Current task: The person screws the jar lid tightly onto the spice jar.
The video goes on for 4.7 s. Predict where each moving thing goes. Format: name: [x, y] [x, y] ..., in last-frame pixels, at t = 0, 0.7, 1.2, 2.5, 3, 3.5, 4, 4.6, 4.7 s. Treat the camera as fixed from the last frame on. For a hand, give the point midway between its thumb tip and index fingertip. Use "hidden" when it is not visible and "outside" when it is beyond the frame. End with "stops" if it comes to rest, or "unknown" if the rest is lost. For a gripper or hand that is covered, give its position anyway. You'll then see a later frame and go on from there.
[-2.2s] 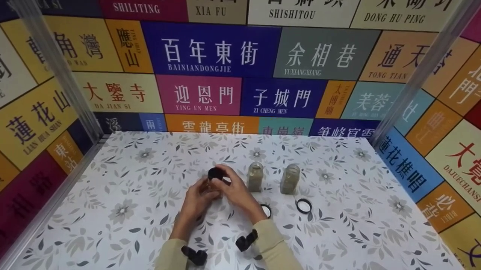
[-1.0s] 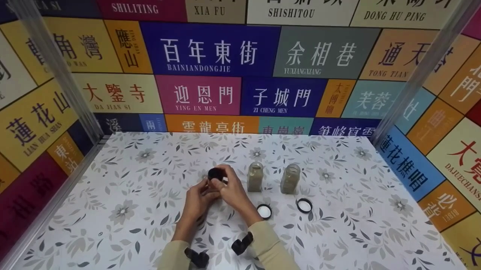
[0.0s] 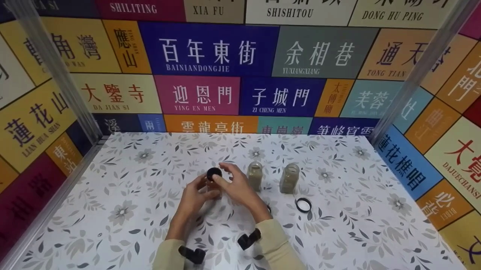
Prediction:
black jar lid: [268, 209] [268, 209] [268, 209] [268, 209] [265, 212] [264, 212] [263, 210] [261, 190] [259, 185]
left hand: [219, 177] [211, 173] [227, 180] [254, 176] [257, 172] [260, 172] [258, 173] stops
right hand: [221, 166] [242, 166] [257, 177] [267, 202] [264, 206] [265, 210] [264, 208] [260, 187] [258, 182]

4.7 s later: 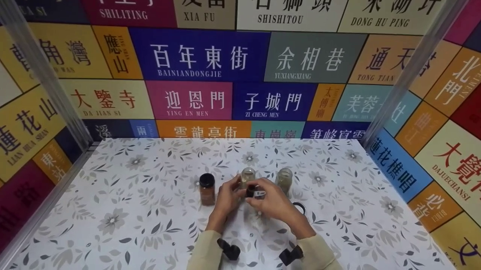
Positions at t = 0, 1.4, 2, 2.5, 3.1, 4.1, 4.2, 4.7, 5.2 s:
black jar lid: [251, 191] [247, 170] stops
right hand: [251, 188] [251, 168] stops

